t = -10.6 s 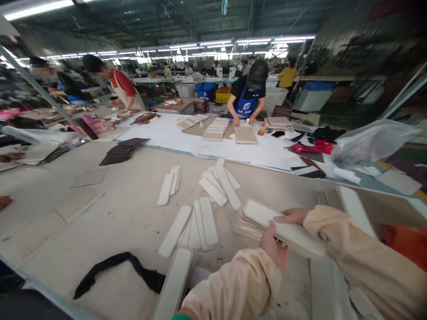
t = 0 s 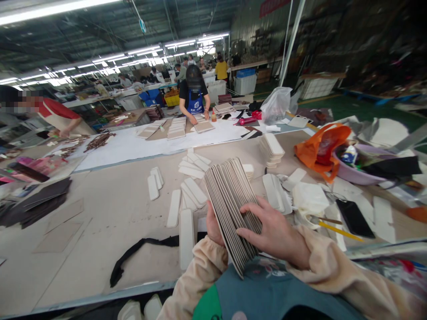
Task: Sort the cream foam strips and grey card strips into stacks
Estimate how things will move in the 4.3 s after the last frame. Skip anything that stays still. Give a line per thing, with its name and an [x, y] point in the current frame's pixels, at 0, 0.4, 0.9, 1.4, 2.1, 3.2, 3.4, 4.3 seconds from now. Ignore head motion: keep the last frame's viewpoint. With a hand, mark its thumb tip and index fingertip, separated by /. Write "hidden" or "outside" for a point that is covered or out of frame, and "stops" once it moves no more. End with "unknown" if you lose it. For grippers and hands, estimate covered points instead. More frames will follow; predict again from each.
right hand: [242, 228]/[242, 214] [243, 227]/[241, 214] [251, 224]/[237, 208] [243, 229]/[238, 223] [235, 237]/[241, 224] [248, 230]/[234, 207] [248, 230]/[234, 207] [248, 237]/[235, 218]

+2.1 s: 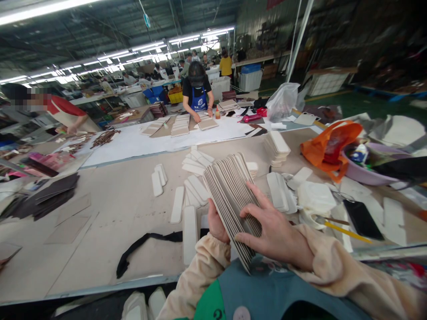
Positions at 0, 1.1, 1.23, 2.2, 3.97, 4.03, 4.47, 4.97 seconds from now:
stack of cream foam and grey card strips: [233, 209] [236, 210] [238, 213] [236, 217] [157, 242] [157, 243] [168, 236] [169, 238]
left hand: [212, 197]/[236, 189] [214, 199]/[233, 191] [214, 200]/[235, 192] [214, 206]/[237, 198] [135, 253]/[147, 235] [136, 253]/[146, 235] [149, 241]/[165, 231] [145, 240]/[163, 230]
right hand: [240, 235]/[246, 221] [252, 228]/[239, 204] [253, 227]/[238, 204] [252, 235]/[239, 215] [194, 196]/[196, 185] [195, 197]/[197, 186] unknown

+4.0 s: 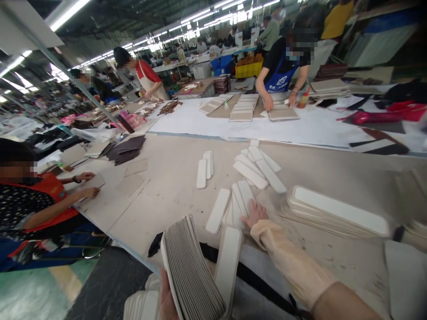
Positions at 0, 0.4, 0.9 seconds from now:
stack of cream foam and grey card strips: [190, 274] [203, 267] [204, 270]
left hand: [166, 271]/[181, 258] [182, 261]/[202, 257] [178, 256]/[199, 253]

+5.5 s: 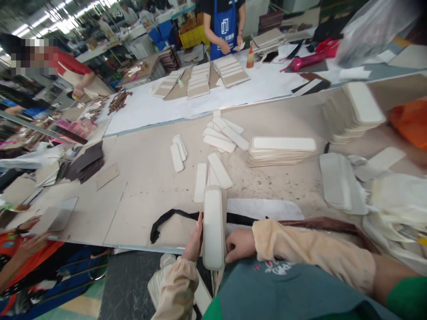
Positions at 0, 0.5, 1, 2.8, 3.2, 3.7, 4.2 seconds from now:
stack of cream foam and grey card strips: [283, 148] [283, 148] [283, 148] [285, 152] [290, 156] [291, 162] [284, 168]
right hand: [227, 262]/[232, 256] [242, 249]/[241, 242] [299, 224]/[296, 222] [287, 156]/[282, 152] [290, 156]/[282, 153] [289, 163]/[276, 153] [286, 177]/[286, 148]

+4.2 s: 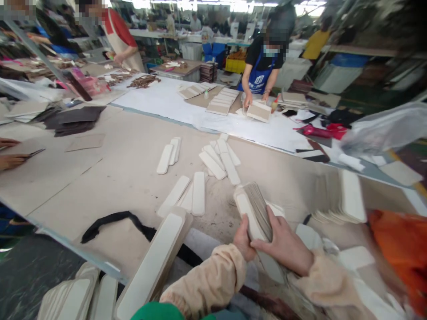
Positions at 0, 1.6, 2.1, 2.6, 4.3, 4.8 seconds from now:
stack of cream foam and grey card strips: [259, 227] hidden hidden outside [80, 301] [107, 289]
small stack of cream foam and card strips: hidden hidden hidden hidden [169, 285] [160, 275]

